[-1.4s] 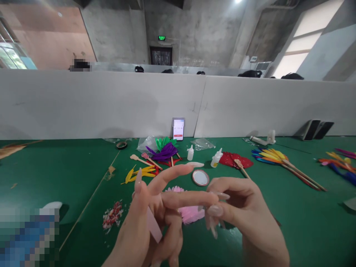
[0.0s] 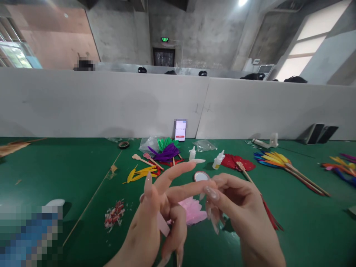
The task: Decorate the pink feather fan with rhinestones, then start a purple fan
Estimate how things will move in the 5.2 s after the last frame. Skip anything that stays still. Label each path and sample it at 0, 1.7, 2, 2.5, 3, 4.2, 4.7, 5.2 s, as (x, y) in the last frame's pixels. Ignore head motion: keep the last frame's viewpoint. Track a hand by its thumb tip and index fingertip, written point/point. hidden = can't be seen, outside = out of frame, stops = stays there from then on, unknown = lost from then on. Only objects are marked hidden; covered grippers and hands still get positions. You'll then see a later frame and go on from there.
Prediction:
pink tweezers: (162, 222) (185, 172) (198, 165) (202, 169) (200, 171) (179, 175) (159, 183) (158, 178)
left hand: (147, 175)/(193, 164) (201, 171)/(198, 172) (210, 169)/(207, 167) (204, 175)/(207, 170) (202, 175)/(205, 173) (191, 168)/(192, 152) (176, 169)/(176, 147) (169, 162)/(176, 158)
right hand: (203, 194)/(207, 195) (134, 229)/(138, 223) (135, 224)/(138, 218) (161, 210)/(153, 227) (180, 221)/(169, 227) outside (187, 195)/(182, 192) (208, 177)/(197, 189)

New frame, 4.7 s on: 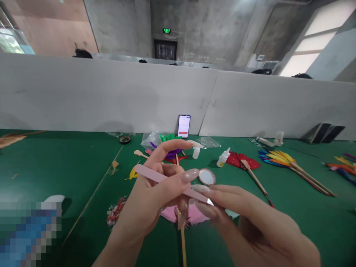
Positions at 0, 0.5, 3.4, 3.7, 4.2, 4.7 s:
pink tweezers: (174, 185) (175, 180) (177, 220) (190, 200) (204, 201) (193, 196)
left hand: (196, 170)/(190, 143) (187, 161)/(193, 156) (214, 216)/(209, 230) (204, 192)/(198, 208) (205, 186)/(203, 202) (202, 182)/(199, 199)
right hand: (208, 200)/(206, 199) (236, 180)/(224, 195) (237, 205)/(230, 225) (236, 201)/(234, 226) (237, 195)/(246, 236) (233, 194)/(227, 221)

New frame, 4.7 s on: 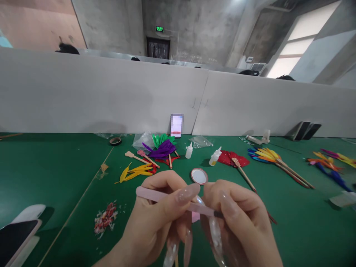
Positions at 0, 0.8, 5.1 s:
pink tweezers: (179, 203) (191, 202) hidden
right hand: (219, 198)/(214, 226) (221, 189)/(220, 232) (171, 197)/(174, 218)

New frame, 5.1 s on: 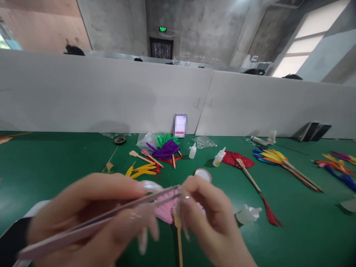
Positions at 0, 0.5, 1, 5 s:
pink tweezers: hidden hidden outside (139, 205)
right hand: (179, 195)/(182, 217) (113, 205)/(117, 211) (120, 196)/(126, 213) unknown

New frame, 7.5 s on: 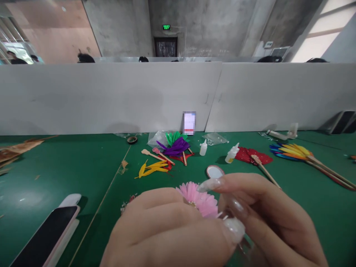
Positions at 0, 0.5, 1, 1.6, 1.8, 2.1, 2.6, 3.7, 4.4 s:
pink tweezers: hidden (209, 220) (185, 209) (192, 201) (198, 195) (204, 193) (193, 189) (204, 189) (206, 189)
right hand: (229, 197)/(210, 191) (230, 192)/(211, 181) (241, 188)/(242, 181) (244, 190)/(246, 165) (244, 182)/(252, 169) (247, 179)/(258, 182) (256, 174)/(239, 210) (242, 175)/(247, 229) (274, 190)/(242, 226)

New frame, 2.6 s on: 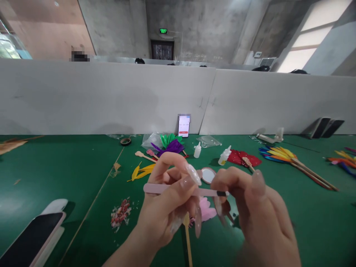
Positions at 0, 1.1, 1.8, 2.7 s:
pink tweezers: (185, 191) (196, 191) (199, 192) (195, 195)
left hand: (191, 176)/(187, 173) (199, 178)/(188, 192) (200, 178)/(191, 187) (200, 180)/(194, 175)
right hand: (244, 176)/(230, 212) (232, 177)/(236, 230) (260, 191)/(232, 227) (237, 184)/(232, 218)

